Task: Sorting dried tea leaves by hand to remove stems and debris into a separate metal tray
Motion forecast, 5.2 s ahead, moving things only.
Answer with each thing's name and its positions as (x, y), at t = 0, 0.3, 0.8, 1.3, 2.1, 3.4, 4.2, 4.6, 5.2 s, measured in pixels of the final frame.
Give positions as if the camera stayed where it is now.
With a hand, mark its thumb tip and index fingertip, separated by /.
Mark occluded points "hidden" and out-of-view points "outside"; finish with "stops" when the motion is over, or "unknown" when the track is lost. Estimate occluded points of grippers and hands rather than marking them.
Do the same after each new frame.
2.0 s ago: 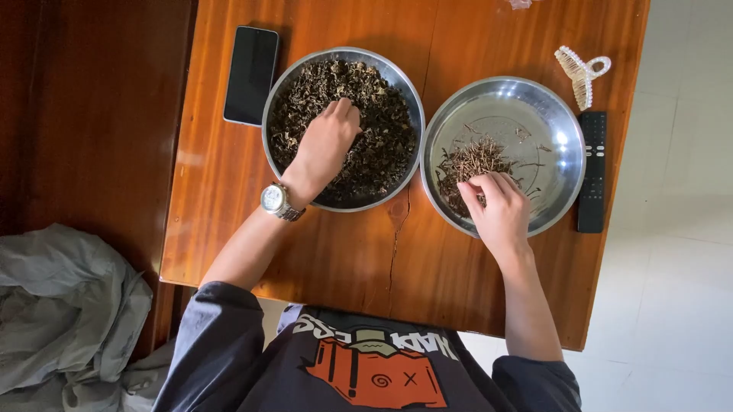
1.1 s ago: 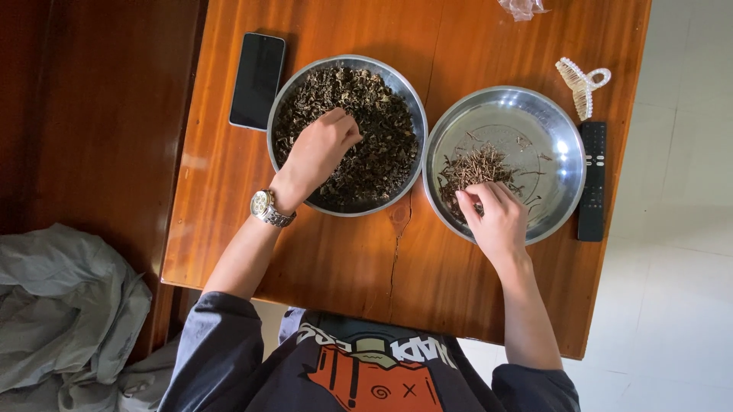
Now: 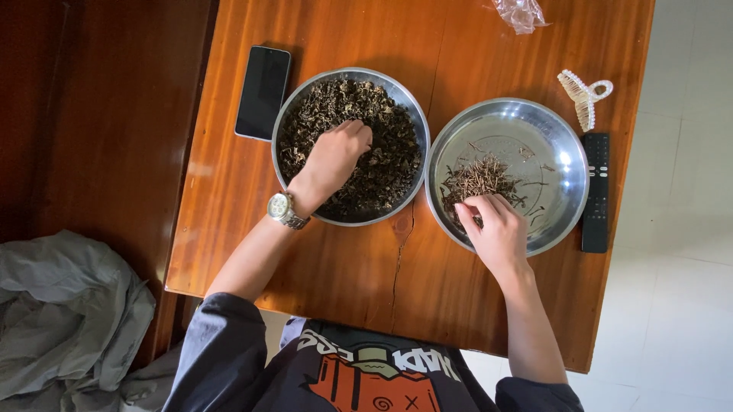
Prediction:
left hand: (364, 148)/(361, 144) (363, 143)/(356, 142) (370, 180)/(356, 149) (363, 167)/(360, 153) (323, 144)/(330, 127) (351, 171)/(348, 170) (356, 166)/(358, 166) (366, 174)/(367, 171) (369, 182)/(373, 177)
right hand: (458, 204)/(467, 208) (458, 202)/(468, 205) (457, 202)/(465, 206) (459, 203)/(463, 208) (456, 204)/(464, 209) (451, 210)/(456, 215) (454, 211)/(456, 215) (416, 215)/(422, 213) (376, 177)/(384, 179)

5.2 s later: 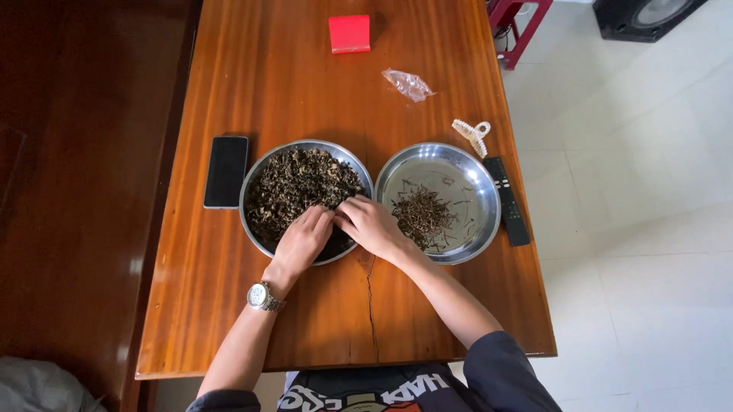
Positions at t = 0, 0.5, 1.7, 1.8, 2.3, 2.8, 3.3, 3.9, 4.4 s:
left hand: (331, 221)/(333, 216) (325, 219)/(332, 213) (321, 187)/(293, 158) (315, 183)/(292, 159) (300, 215)/(262, 185) (283, 185)/(283, 179) (290, 184)/(288, 164) (298, 262)/(275, 199) (309, 264)/(278, 199)
right hand: (336, 217)/(343, 218) (337, 217)/(339, 215) (413, 214)/(417, 213) (397, 213)/(401, 205) (319, 194)/(319, 157) (307, 186)/(304, 174) (306, 169)/(300, 168) (360, 237)/(328, 187) (355, 240)/(327, 187)

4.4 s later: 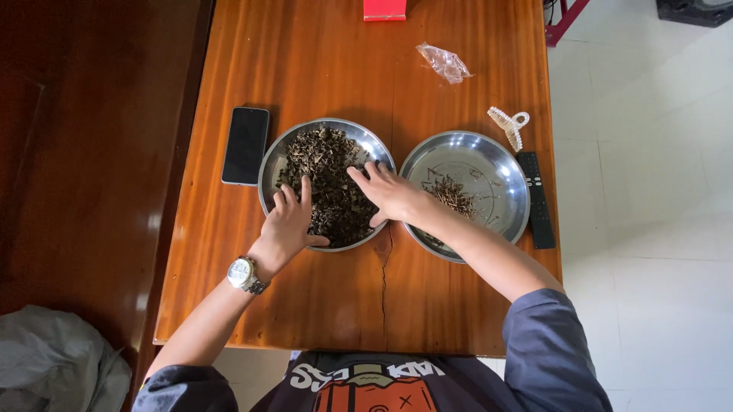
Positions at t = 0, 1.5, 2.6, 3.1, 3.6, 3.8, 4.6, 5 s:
handful of dried tea leaves: hidden (329, 187) (318, 181) (315, 187) stops
left hand: (329, 248)/(303, 179) (340, 213)/(320, 152) (326, 164)/(320, 152) (304, 168)/(322, 161) (296, 169)/(324, 160) stops
right hand: (379, 228)/(354, 172) (352, 211)/(325, 169) (316, 205)/(314, 158) (328, 201)/(325, 161) (329, 194)/(329, 178) (328, 187)/(327, 178) (342, 183)/(343, 184) (443, 197)/(446, 200)

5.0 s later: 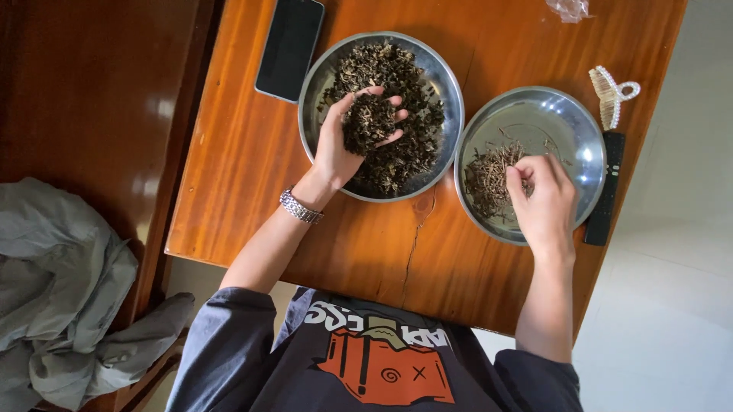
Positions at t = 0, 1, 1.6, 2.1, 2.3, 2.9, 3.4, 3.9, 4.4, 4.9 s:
left hand: (350, 94)/(383, 88) (344, 99)/(372, 88) stops
right hand: (514, 168)/(516, 172) (388, 133)/(392, 137) (512, 170)/(514, 171) (383, 137)/(386, 135) (382, 134)/(385, 138) (384, 133)/(384, 136) (384, 132)/(384, 134) (383, 133)/(385, 133) (383, 131)/(383, 135) (390, 138)/(397, 135)

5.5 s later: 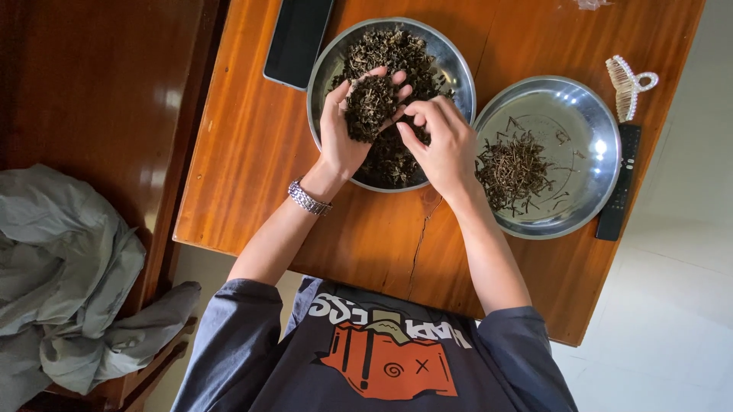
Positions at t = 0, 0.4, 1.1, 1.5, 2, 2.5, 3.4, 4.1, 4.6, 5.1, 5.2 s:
left hand: (350, 82)/(385, 70) (350, 85)/(388, 71) (344, 88)/(384, 80) (345, 91)/(384, 82) (350, 85)/(386, 67) (352, 86)/(391, 69) (354, 81)/(392, 70) (349, 90)/(385, 74) (346, 89)/(384, 66) (336, 89)/(374, 56) (337, 89)/(375, 57)
right hand: (404, 119)/(410, 114) (390, 107)/(391, 94) (393, 109)/(389, 104) (390, 108)/(390, 108) (384, 118)/(388, 112) (388, 123)/(391, 121) (404, 124)/(409, 136) (431, 138)/(427, 135) (520, 142)/(528, 130) (379, 140)/(387, 104) (379, 135)/(385, 106)

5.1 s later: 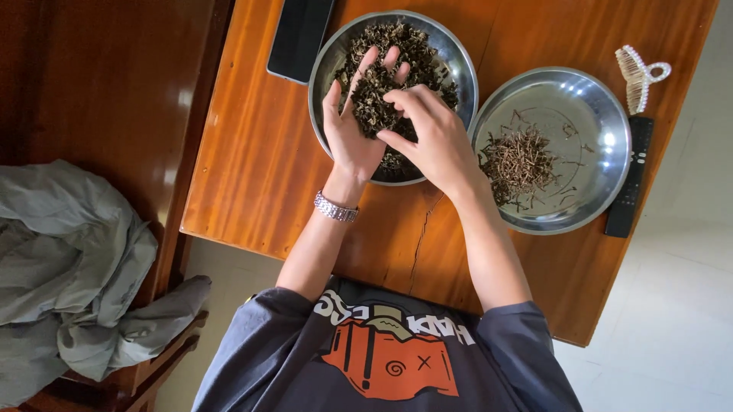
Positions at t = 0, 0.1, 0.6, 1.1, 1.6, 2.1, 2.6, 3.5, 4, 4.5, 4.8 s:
left hand: (337, 82)/(376, 50) (338, 83)/(375, 50) (337, 82)/(375, 50) (345, 80)/(382, 52) (342, 79)/(378, 50) (374, 75)/(388, 48) (359, 108)/(398, 88) (380, 125)/(374, 119) (388, 120)/(376, 119) (406, 114)/(402, 116) (413, 112)/(411, 113)
right hand: (381, 134)/(388, 97) (382, 129)/(387, 99) (392, 120)/(394, 109) (406, 114)/(409, 104) (417, 105)/(420, 96) (419, 137)/(423, 117) (420, 130)/(425, 128) (426, 101)/(428, 104) (426, 95)/(426, 92) (427, 99)/(417, 94) (417, 103)/(414, 95)

